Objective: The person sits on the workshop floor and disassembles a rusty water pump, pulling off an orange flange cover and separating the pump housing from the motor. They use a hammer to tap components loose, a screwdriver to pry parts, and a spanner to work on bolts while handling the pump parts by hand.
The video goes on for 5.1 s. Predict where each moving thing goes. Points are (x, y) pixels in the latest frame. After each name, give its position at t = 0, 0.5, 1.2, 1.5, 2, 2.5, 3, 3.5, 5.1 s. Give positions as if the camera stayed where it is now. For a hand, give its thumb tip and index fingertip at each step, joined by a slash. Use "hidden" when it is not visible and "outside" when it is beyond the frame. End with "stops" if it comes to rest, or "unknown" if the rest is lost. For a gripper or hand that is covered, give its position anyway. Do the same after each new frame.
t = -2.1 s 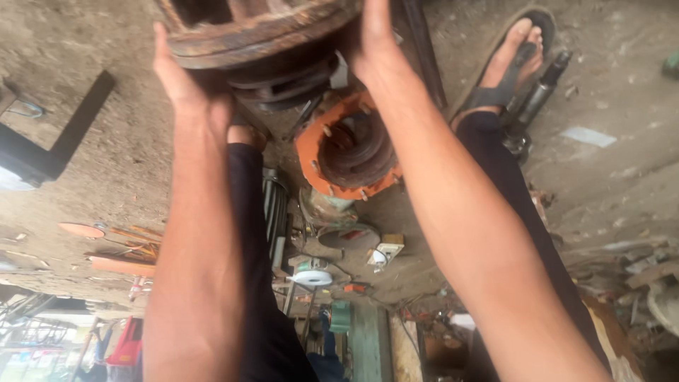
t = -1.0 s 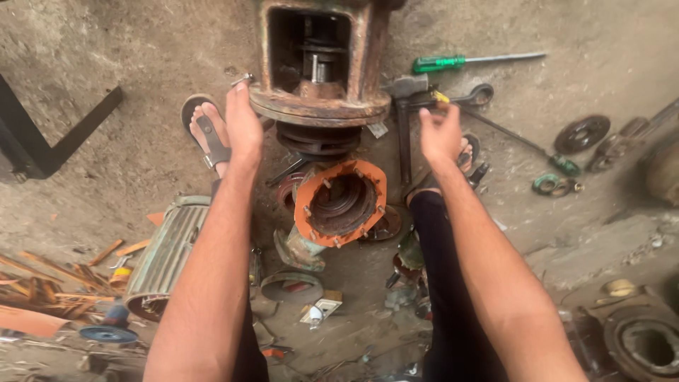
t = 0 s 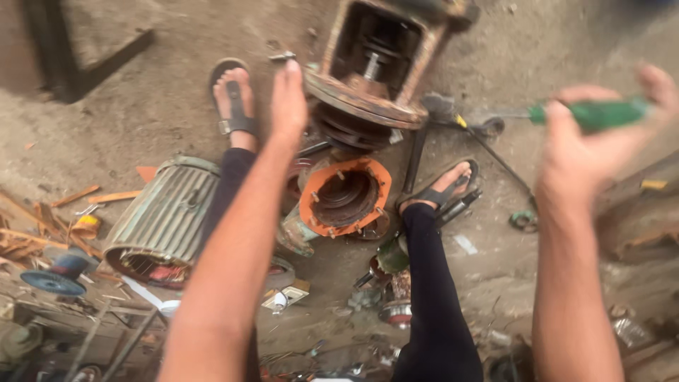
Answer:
large green-handled screwdriver: (541, 114) (501, 133) (460, 137) (465, 160) (490, 126) (497, 193) (485, 178) (471, 165) (471, 167)
metal-handled sledge hammer: (421, 136) (421, 136) (421, 136) (421, 136) (421, 136) (420, 154) (455, 115) hidden outside
left hand: (290, 66)/(295, 69) (338, 123)/(361, 124) (403, 145)/(379, 92) (456, 139)/(475, 96) (508, 135)/(514, 73) (538, 180)/(516, 178) (509, 173)/(523, 138) (476, 154)/(515, 121) (488, 147)/(519, 119)
right hand: (553, 121)/(620, 86) (542, 129)/(583, 113) (480, 138)/(579, 64) (471, 173)/(551, 107) (498, 182)/(598, 69) (438, 152)/(453, 150) (443, 155)/(455, 148) outside outside/(621, 345)

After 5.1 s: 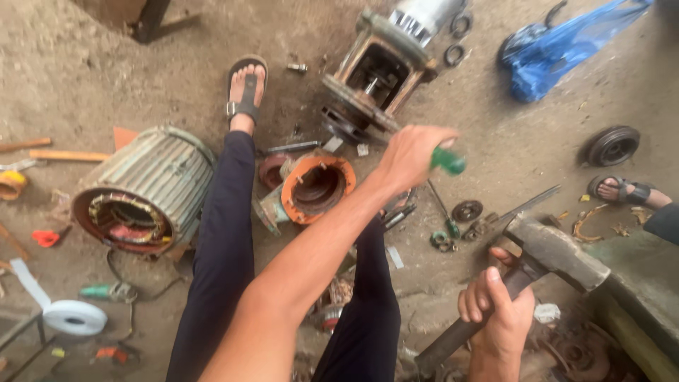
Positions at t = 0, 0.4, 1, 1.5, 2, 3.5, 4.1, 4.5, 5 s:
large green-handled screwdriver: (430, 155) (429, 146) (427, 132) (418, 115) (318, 35) (363, 67) (398, 90) (351, 143) (409, 110)
metal-handled sledge hammer: (525, 271) (493, 255) (499, 246) (529, 168) (497, 234) (458, 249) (488, 144) (452, 142) (477, 146)
left hand: (438, 149)/(456, 134) outside (444, 123)/(449, 115) (426, 111)/(438, 104) (349, 25)/(349, 18) (389, 64)/(394, 51) (409, 92)/(417, 66) (365, 135)/(363, 114) (425, 103)/(426, 81)
right hand: (495, 270)/(497, 250) (480, 248)/(478, 240) (459, 253)/(465, 234) (476, 203)/(491, 191) (457, 249)/(465, 232) (425, 257)/(432, 239) (450, 156)/(462, 141) (424, 172)/(433, 154) (458, 177)/(465, 160)

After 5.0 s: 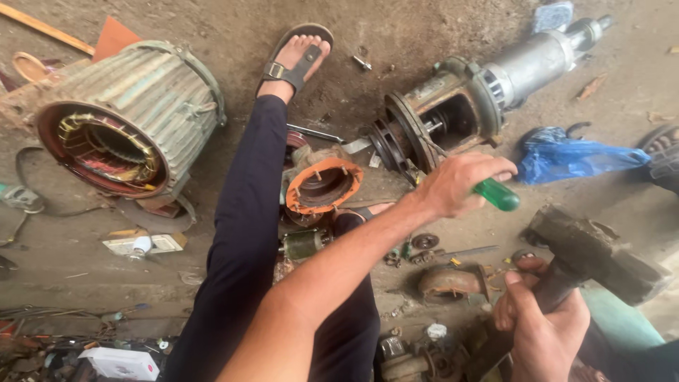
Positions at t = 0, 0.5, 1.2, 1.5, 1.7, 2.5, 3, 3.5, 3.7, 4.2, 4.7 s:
rusty pump assembly with impeller and rotor: (451, 115) (451, 115) (451, 115) (451, 115) (451, 115) (451, 115) (451, 115) (451, 115) (451, 115) (447, 130) (443, 130)
large green-handled screwdriver: (477, 185) (483, 169) (476, 171) (471, 172) (423, 59) (448, 199) (403, 54) (362, 27) stops
metal-handled sledge hammer: (560, 278) (633, 329) outside (573, 246) (591, 294) (474, 321) (431, 219) (383, 186) (373, 185) stops
left hand: (496, 188)/(510, 173) (498, 171)/(512, 154) (490, 169)/(506, 154) (485, 178)/(500, 158) (447, 74)/(447, 77) (458, 207)/(462, 206) (425, 59)/(412, 26) (393, 70)/(378, 46) (422, 101)/(403, 74) (414, 100)/(407, 80) (409, 101)/(407, 81)
right hand: (514, 279)/(524, 266) (551, 267)/(570, 256) (580, 274)/(599, 254) (519, 261)/(526, 245) (529, 293)/(537, 277) (433, 314)/(438, 304) (406, 212)/(405, 213) (370, 174)/(384, 179) (411, 175)/(409, 173) (446, 154)/(415, 136) (442, 160)/(406, 151)

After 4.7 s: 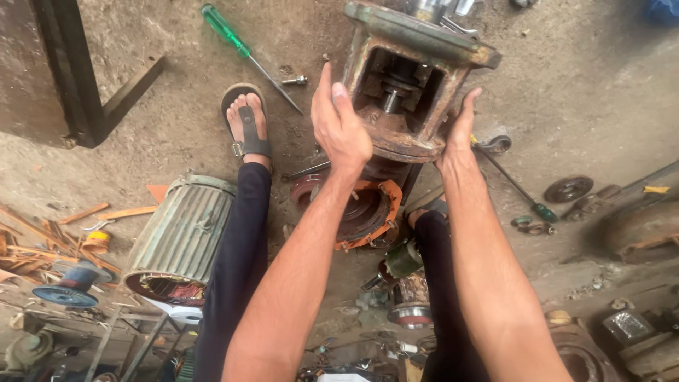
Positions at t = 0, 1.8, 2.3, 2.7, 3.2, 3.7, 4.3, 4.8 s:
rusty pump assembly with impeller and rotor: (400, 87) (434, 62) stops
large green-handled screwdriver: (246, 53) (305, 114) (380, 257) (375, 248) (391, 244) (430, 264) (345, 194) (353, 208)
metal-handled sledge hammer: (412, 178) (412, 178) (412, 178) (412, 175) (447, 164) (487, 283) outside outside
left hand: (337, 88)/(326, 65) (333, 137)/(330, 127) (427, 284)/(410, 269) (424, 275)/(408, 263) (428, 253)/(416, 240) (455, 240)/(457, 232) (356, 170)/(346, 152) (364, 182)/(361, 166)
right hand: (481, 92)/(440, 104) (501, 145)/(486, 144) (450, 161)/(456, 158) (441, 150)/(445, 147) (435, 165)/(435, 161) (480, 259)/(479, 262) (581, 323)/(574, 306) (509, 340)/(514, 301)

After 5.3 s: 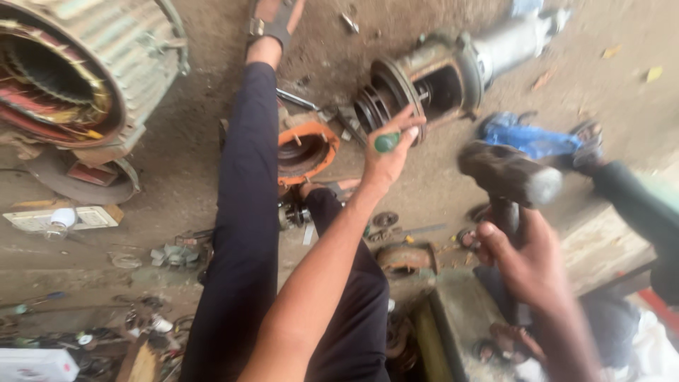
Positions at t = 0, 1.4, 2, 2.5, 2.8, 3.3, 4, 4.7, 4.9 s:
large green-handled screwdriver: (389, 141) (392, 158) (396, 173) (411, 187) (420, 190) (413, 206) (410, 201) (421, 197) (417, 191)
metal-handled sledge hammer: (506, 202) (504, 245) (457, 298) (499, 298) (522, 326) (558, 282) (494, 292) (522, 354) (498, 275)
left hand: (414, 131)/(422, 120) (414, 154)/(422, 143) (425, 168)/(419, 158) (435, 178)/(434, 173) (443, 180)/(440, 182) (436, 204)/(437, 201) (410, 209)/(418, 207) (427, 203)/(431, 200) (424, 201)/(426, 196)
right hand: (477, 215)/(487, 203) (482, 254)/(494, 256) (410, 297)/(398, 293) (437, 291)/(441, 283) (446, 279)/(457, 263) (489, 269)/(492, 260) (439, 289)/(435, 283) (440, 300)/(451, 289) (446, 266)/(460, 254)

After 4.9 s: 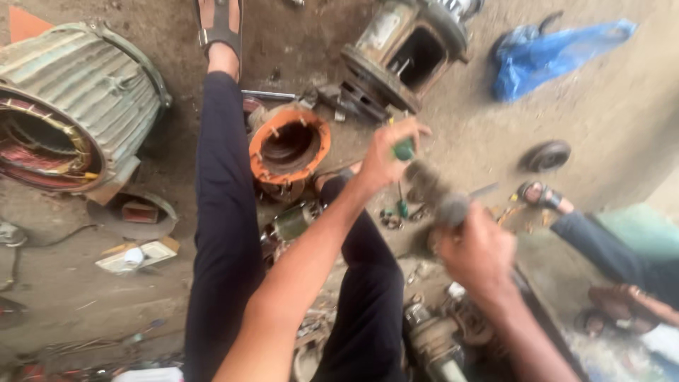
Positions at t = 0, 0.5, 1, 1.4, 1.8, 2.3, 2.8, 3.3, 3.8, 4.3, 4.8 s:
rusty pump assembly with impeller and rotor: (408, 53) (408, 53) (408, 53) (406, 65) (407, 64) (410, 70) stops
large green-handled screwdriver: (403, 146) (383, 165) (363, 106) (346, 87) (347, 85) (346, 91) (311, 12) (300, 59) hidden hidden hidden
metal-handled sledge hammer: (446, 207) (449, 224) (366, 202) (334, 187) (339, 188) (339, 191) (343, 200) (337, 197) (343, 200) stops
left hand: (414, 156)/(413, 149) (392, 169)/(399, 160) (363, 110)/(383, 91) (355, 99)/(372, 86) (352, 97)/(368, 86) (352, 91)/(357, 70) (304, 32)/(283, 2) (314, 86)/(316, 100) (315, 104)/(323, 100) (296, 85)/(304, 87) (289, 82)/(289, 78)
right hand: (443, 220)/(459, 203) (442, 239)/(441, 231) (373, 203)/(355, 203) (338, 187)/(322, 189) (343, 186)/(328, 189) (343, 187)/(328, 188) (346, 197)/(332, 196) (343, 194)/(326, 192) (347, 198)/(330, 195) stops

